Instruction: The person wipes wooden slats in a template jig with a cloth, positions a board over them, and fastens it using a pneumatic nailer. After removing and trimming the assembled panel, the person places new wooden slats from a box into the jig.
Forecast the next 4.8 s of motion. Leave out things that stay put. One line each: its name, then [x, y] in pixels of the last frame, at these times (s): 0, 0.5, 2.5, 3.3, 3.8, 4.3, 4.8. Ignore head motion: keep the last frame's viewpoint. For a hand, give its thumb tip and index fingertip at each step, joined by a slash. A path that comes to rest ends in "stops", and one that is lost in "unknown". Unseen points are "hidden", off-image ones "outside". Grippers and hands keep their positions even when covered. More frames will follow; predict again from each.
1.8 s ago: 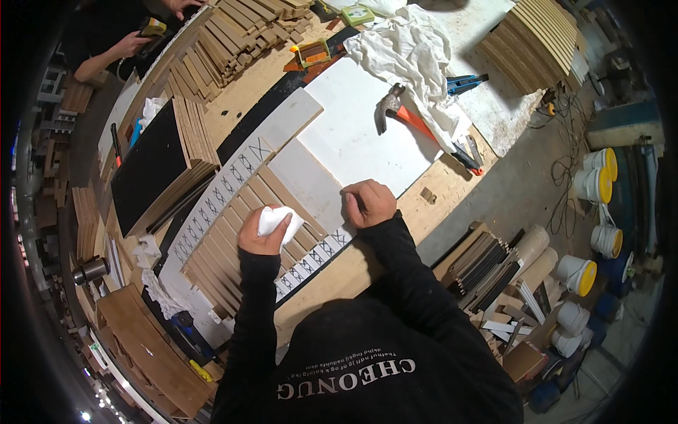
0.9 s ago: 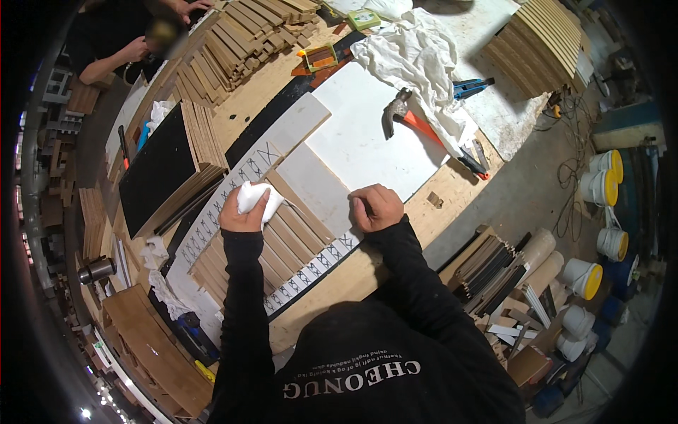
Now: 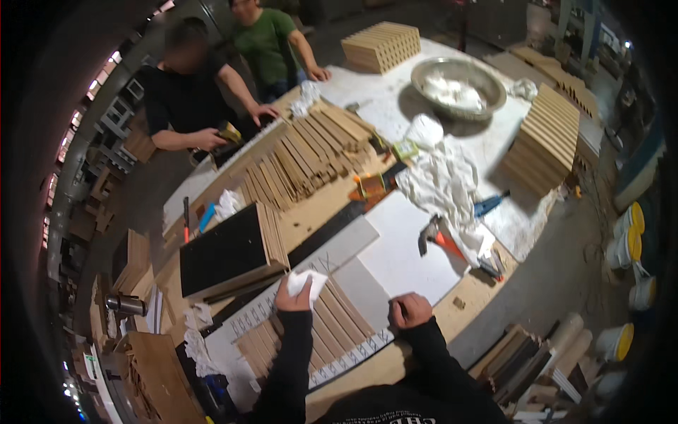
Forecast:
small white cloth-like pouch: [305, 283] [287, 329] [333, 337] [319, 318] [304, 295] [304, 285] [317, 335]
left hand: [305, 280]/[296, 273] [268, 318]/[288, 309] [340, 334]/[333, 330] [325, 315]/[318, 311] [310, 291]/[301, 290] [309, 283]/[301, 280] [321, 330]/[315, 325]

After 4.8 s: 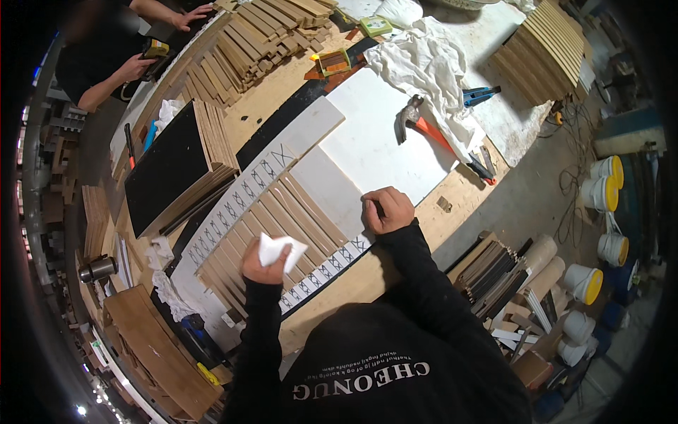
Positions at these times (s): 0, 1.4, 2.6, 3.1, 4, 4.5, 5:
small white cloth-like pouch: [280, 251] [267, 237] [244, 255] [283, 278] [262, 254] [238, 225] [227, 227]
left hand: [284, 245]/[276, 239] [275, 232]/[264, 230] [229, 247]/[233, 242] [289, 275]/[278, 271] [267, 247]/[257, 245] [244, 218]/[234, 219] [230, 218]/[220, 220]

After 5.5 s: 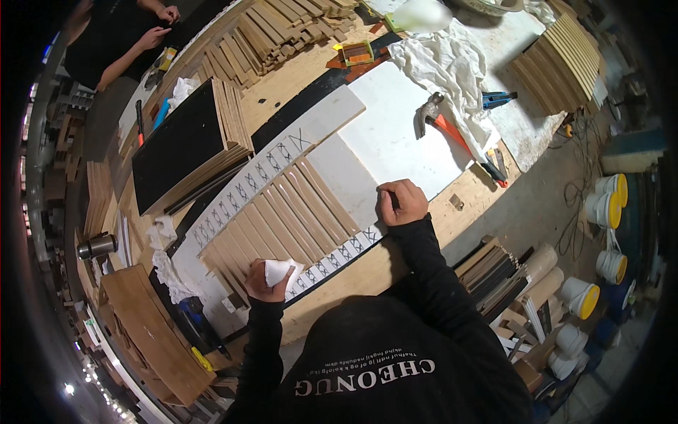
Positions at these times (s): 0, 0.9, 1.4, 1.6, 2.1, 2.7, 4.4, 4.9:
small white cloth-like pouch: [281, 272] [264, 254] [244, 222] [239, 211] [229, 237] [271, 278] [227, 232] [252, 251]
left hand: [289, 269]/[277, 266] [272, 249]/[259, 250] [251, 216]/[240, 216] [247, 205]/[237, 206] [232, 228]/[220, 228] [279, 274]/[265, 272] [232, 225]/[220, 225] [258, 246]/[247, 247]

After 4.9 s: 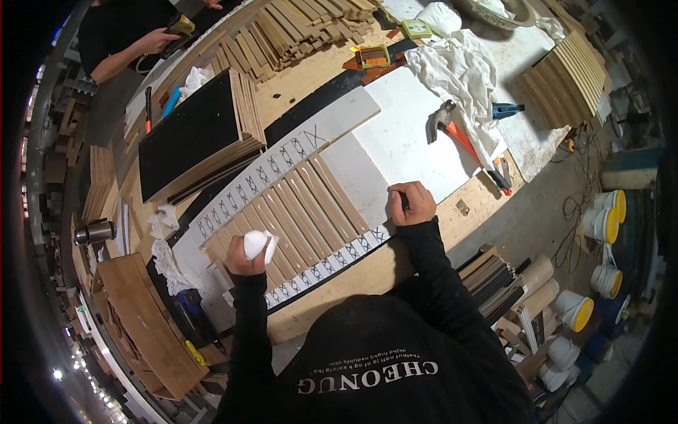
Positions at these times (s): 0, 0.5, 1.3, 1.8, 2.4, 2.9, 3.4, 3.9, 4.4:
small white cloth-like pouch: [258, 245] [255, 268] [257, 266] [244, 242] [224, 220] [255, 280] [245, 265] [228, 237] [213, 232]
left hand: [265, 240]/[253, 241] [260, 261]/[248, 260] [264, 262]/[251, 261] [250, 238]/[240, 238] [229, 215]/[222, 214] [263, 276]/[249, 273] [250, 263]/[239, 261] [234, 233]/[223, 232] [220, 226]/[210, 225]

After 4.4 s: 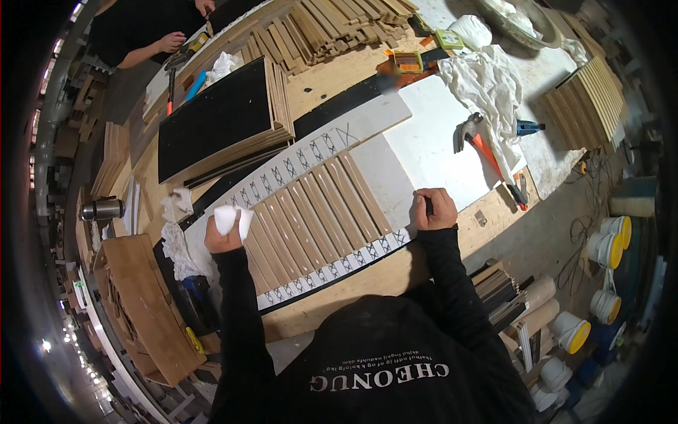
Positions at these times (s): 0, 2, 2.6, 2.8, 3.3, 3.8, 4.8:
small white cloth-like pouch: [232, 219] [231, 214] [251, 285] [251, 284] [236, 261] [223, 226] [242, 289]
left hand: [240, 214]/[229, 212] [237, 212]/[226, 211] [258, 282]/[246, 279] [258, 280]/[246, 278] [241, 256]/[229, 255] [228, 222]/[219, 224] [249, 286]/[236, 282]

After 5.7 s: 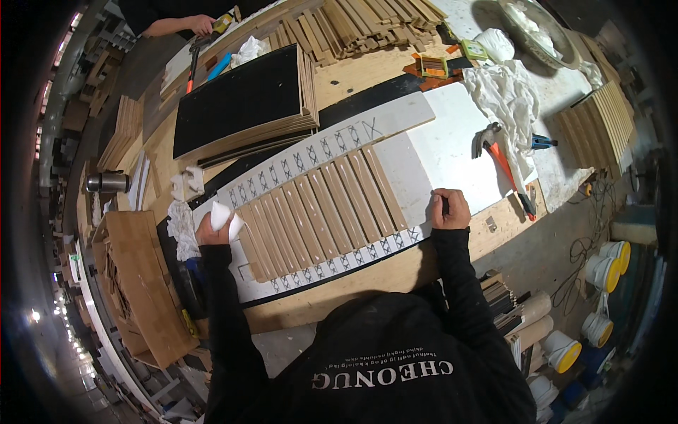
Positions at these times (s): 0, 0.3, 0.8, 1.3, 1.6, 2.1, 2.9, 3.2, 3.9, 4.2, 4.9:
small white cloth-like pouch: [225, 217] [225, 207] [231, 272] [233, 267] [221, 251] [215, 219] [241, 260] [282, 252] [228, 291] [171, 257] hidden
left hand: [231, 215]/[220, 214] [232, 204]/[220, 204] [238, 269]/[225, 264] [241, 265]/[227, 260] [232, 249]/[219, 248] [222, 217]/[210, 216] [224, 236]/[242, 239] [261, 251]/[290, 244] [240, 294]/[224, 282] [180, 258]/[167, 251] [203, 231]/[190, 216]
right hand: [441, 196]/[440, 194] [441, 196]/[440, 194] [440, 196]/[440, 194] [441, 196]/[440, 195] [441, 195]/[441, 194] [441, 196]/[441, 194] [436, 194]/[440, 182] [315, 284]/[310, 247] [232, 300]/[225, 278] [254, 286]/[247, 271] [270, 263]/[268, 257]

